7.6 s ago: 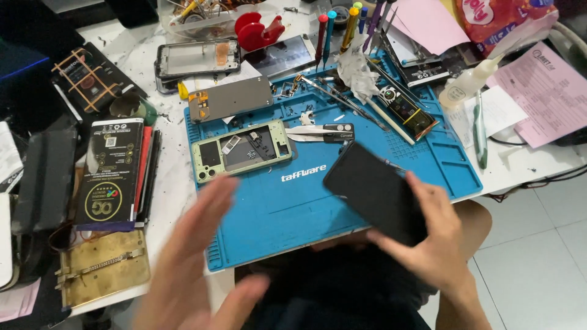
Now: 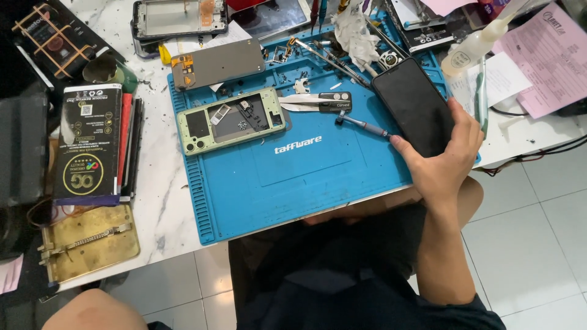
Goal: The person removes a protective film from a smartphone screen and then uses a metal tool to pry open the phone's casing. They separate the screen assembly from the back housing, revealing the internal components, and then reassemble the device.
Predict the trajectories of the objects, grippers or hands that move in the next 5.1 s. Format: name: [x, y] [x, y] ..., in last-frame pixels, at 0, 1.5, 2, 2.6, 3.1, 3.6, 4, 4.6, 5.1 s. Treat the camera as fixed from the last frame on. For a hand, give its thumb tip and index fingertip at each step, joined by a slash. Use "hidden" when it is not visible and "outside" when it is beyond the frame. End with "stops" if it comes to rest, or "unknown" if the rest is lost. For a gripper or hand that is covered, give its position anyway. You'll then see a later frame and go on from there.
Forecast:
black Oppo smartphone: [415, 107] [327, 178] [331, 184] [318, 165] [322, 144] [319, 147] [299, 136] [252, 120] [235, 133]
black phone case: [415, 107] [327, 178] [331, 184] [318, 165] [322, 144] [319, 147] [299, 136] [254, 120] [240, 132]
right hand: [394, 134]/[450, 99] [359, 167]/[356, 156] [366, 178]/[358, 163] [331, 197]/[330, 131] [311, 196]/[348, 120] [310, 193]/[346, 132] [309, 172]/[325, 117] [306, 172]/[302, 145] [285, 196]/[282, 167]

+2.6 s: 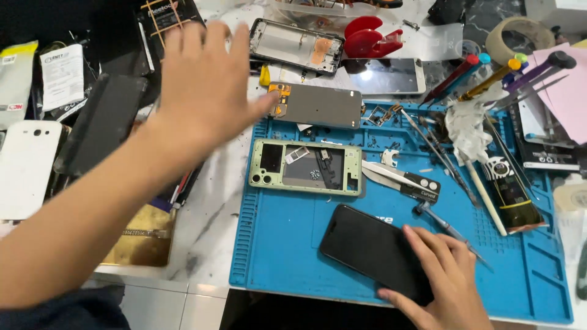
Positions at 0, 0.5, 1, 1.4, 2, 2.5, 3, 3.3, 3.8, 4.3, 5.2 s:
black Oppo smartphone: [378, 252] [404, 250] [397, 248] [381, 228] [339, 194] [318, 202] [319, 216] [339, 218] [361, 241] [348, 236] [359, 242]
black phone case: [378, 252] [404, 250] [397, 247] [381, 228] [341, 195] [324, 203] [333, 221] [350, 222] [374, 246] [356, 242] [365, 246]
left hand: [279, 96]/[242, 34] [377, 244]/[364, 191] [383, 252]/[395, 218] [358, 209]/[367, 181] [340, 213]/[337, 170] [347, 237]/[321, 167] [349, 251]/[332, 166] [353, 307]/[341, 160] outside/[370, 183] [343, 305]/[370, 257] [338, 293]/[333, 286]
right hand: [382, 293]/[406, 224] [366, 291]/[440, 233] [365, 286]/[430, 240] [380, 275]/[413, 216] [374, 269]/[378, 236] [341, 284]/[349, 250] [337, 300]/[344, 264] [345, 308]/[356, 274] [336, 323]/[354, 224] [336, 303]/[388, 214] [333, 290]/[386, 234]

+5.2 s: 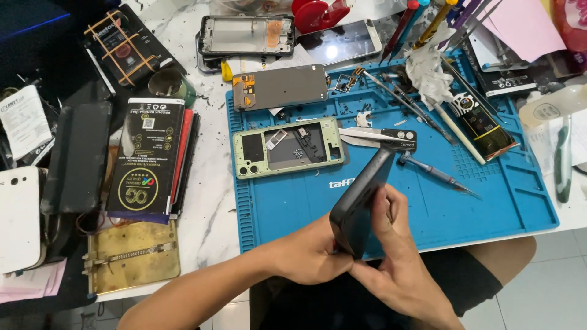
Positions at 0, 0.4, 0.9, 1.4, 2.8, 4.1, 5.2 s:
black Oppo smartphone: [356, 202] [355, 198] [350, 196] [308, 166] [300, 143] [317, 173] [314, 165]
black phone case: [362, 204] [362, 199] [463, 172] [417, 227] [356, 216] stops
left hand: [348, 253]/[341, 247] [347, 253]/[342, 247] [333, 257]/[380, 200] [304, 191]/[347, 169] [281, 175]/[298, 118] [356, 204]/[322, 154] [344, 190]/[317, 150]
right hand: [344, 252]/[377, 187] [346, 250]/[379, 188] [412, 249]/[431, 174] [451, 222]/[432, 207] [353, 180]/[350, 164] [353, 224]/[351, 223] [404, 138]/[398, 130]

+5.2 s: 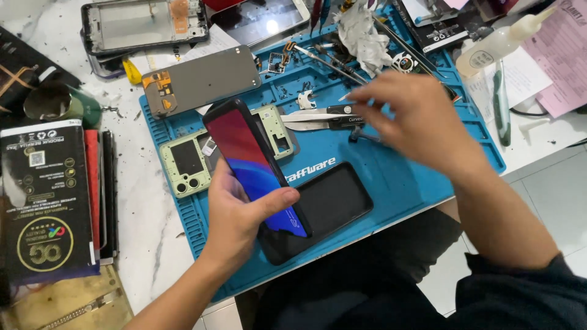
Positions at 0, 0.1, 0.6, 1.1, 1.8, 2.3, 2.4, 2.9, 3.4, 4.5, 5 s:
black Oppo smartphone: [257, 170] [253, 167] [251, 167] [252, 166] [255, 170] [254, 168] [254, 168] [247, 160] [226, 148] [206, 139] [202, 139]
left hand: [296, 192]/[259, 150] [289, 190]/[258, 146] [287, 187]/[257, 145] [289, 187]/[259, 150] [295, 192]/[262, 148] [294, 189]/[260, 145] [293, 189]/[260, 145] [279, 175]/[251, 142] [256, 158]/[232, 134] [258, 155]/[209, 128] [261, 153]/[198, 126]
right hand: [351, 117]/[343, 109] [346, 92]/[341, 86] [312, 97]/[309, 90] [298, 99]/[282, 91] [303, 103]/[314, 96] [304, 102]/[316, 98] [305, 103]/[315, 97] [306, 97]/[306, 94] [295, 153]/[278, 144] [287, 177]/[279, 169] [286, 173]/[282, 172]

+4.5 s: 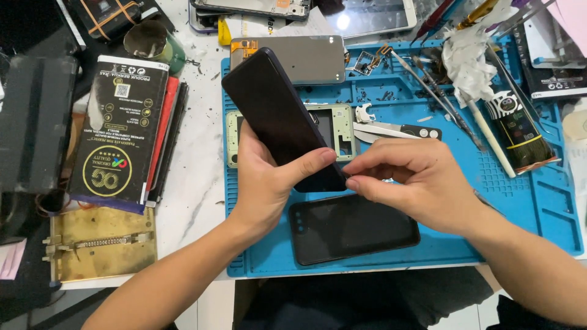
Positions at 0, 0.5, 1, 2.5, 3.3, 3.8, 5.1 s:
small metal SIM ejector pin: [344, 173] [341, 172] [340, 160] [345, 181] [344, 179] [338, 155] hidden
left hand: [330, 154]/[287, 111] [334, 153]/[278, 106] [333, 151]/[273, 111] [311, 145]/[310, 132] [315, 144]/[307, 128] [318, 137]/[299, 122] [319, 143]/[310, 118]
right hand: [350, 185]/[343, 174] [348, 180]/[343, 178] [345, 172]/[344, 167] [358, 194]/[348, 182] [352, 186]/[345, 177] [347, 163]/[340, 153] [409, 109]/[407, 95]

